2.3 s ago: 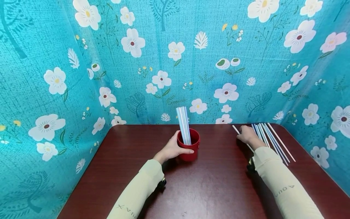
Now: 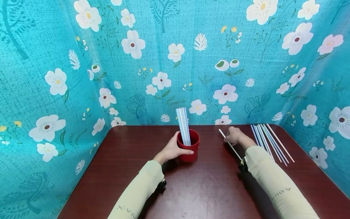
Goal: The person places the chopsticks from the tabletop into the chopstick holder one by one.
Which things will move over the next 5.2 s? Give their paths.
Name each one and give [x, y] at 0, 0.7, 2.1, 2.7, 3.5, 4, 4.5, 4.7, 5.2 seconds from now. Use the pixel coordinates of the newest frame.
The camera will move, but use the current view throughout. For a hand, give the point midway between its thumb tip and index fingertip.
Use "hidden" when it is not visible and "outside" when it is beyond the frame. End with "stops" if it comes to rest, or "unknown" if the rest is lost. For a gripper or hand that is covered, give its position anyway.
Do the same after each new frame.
pale pink chopstick: [231, 145] [228, 141] [212, 113] [206, 112] [200, 123] [199, 124] [197, 125] [195, 126] [192, 128]
right hand: [229, 140] [227, 129] [218, 101] [212, 103] [206, 115] [203, 118] [200, 120] [198, 121] [194, 123]

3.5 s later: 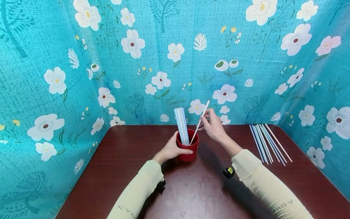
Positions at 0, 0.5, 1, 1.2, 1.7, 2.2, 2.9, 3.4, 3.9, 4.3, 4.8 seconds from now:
pale pink chopstick: [200, 123] [198, 124] [196, 125] [194, 126] [191, 127] [188, 126] stops
right hand: [205, 115] [202, 117] [199, 120] [197, 121] [193, 123] [194, 124] [212, 116] [230, 120] [244, 129] [252, 137] [253, 138]

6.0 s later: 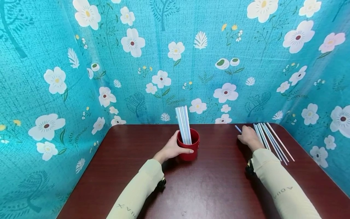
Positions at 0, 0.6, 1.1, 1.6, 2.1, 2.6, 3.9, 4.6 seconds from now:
blue chopstick: [248, 141] [239, 141] [234, 143] [232, 145] [232, 146] [232, 145] [214, 121] [208, 112]
right hand: [245, 134] [237, 137] [232, 140] [231, 141] [231, 142] [230, 138] [219, 109] [216, 102]

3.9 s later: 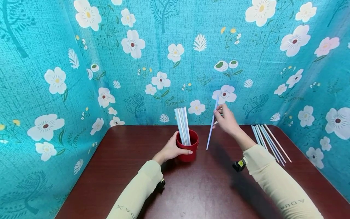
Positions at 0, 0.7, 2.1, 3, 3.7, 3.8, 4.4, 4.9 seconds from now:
blue chopstick: [213, 122] [207, 114] [197, 126] [195, 127] [191, 128] stops
right hand: [218, 110] [215, 104] [201, 121] [198, 123] [194, 123] [193, 124] [199, 123] [224, 119]

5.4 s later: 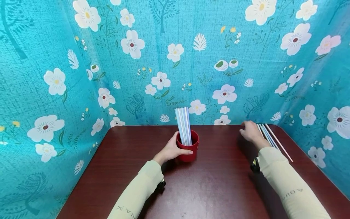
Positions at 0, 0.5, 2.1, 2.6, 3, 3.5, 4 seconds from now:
blue chopstick: [259, 144] [259, 144] [260, 145] [260, 145] [257, 144] [255, 144] [249, 144]
right hand: [244, 127] [257, 134] [262, 140] [261, 140] [259, 141] [253, 140] [248, 140]

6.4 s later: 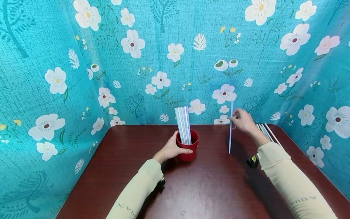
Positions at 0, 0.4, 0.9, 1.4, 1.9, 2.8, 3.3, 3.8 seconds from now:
blue chopstick: [231, 127] [223, 118] [215, 107] [205, 113] [201, 120] [196, 122] [193, 125] [192, 127]
right hand: [235, 117] [228, 108] [222, 99] [210, 106] [206, 112] [199, 117] [196, 121] [195, 123]

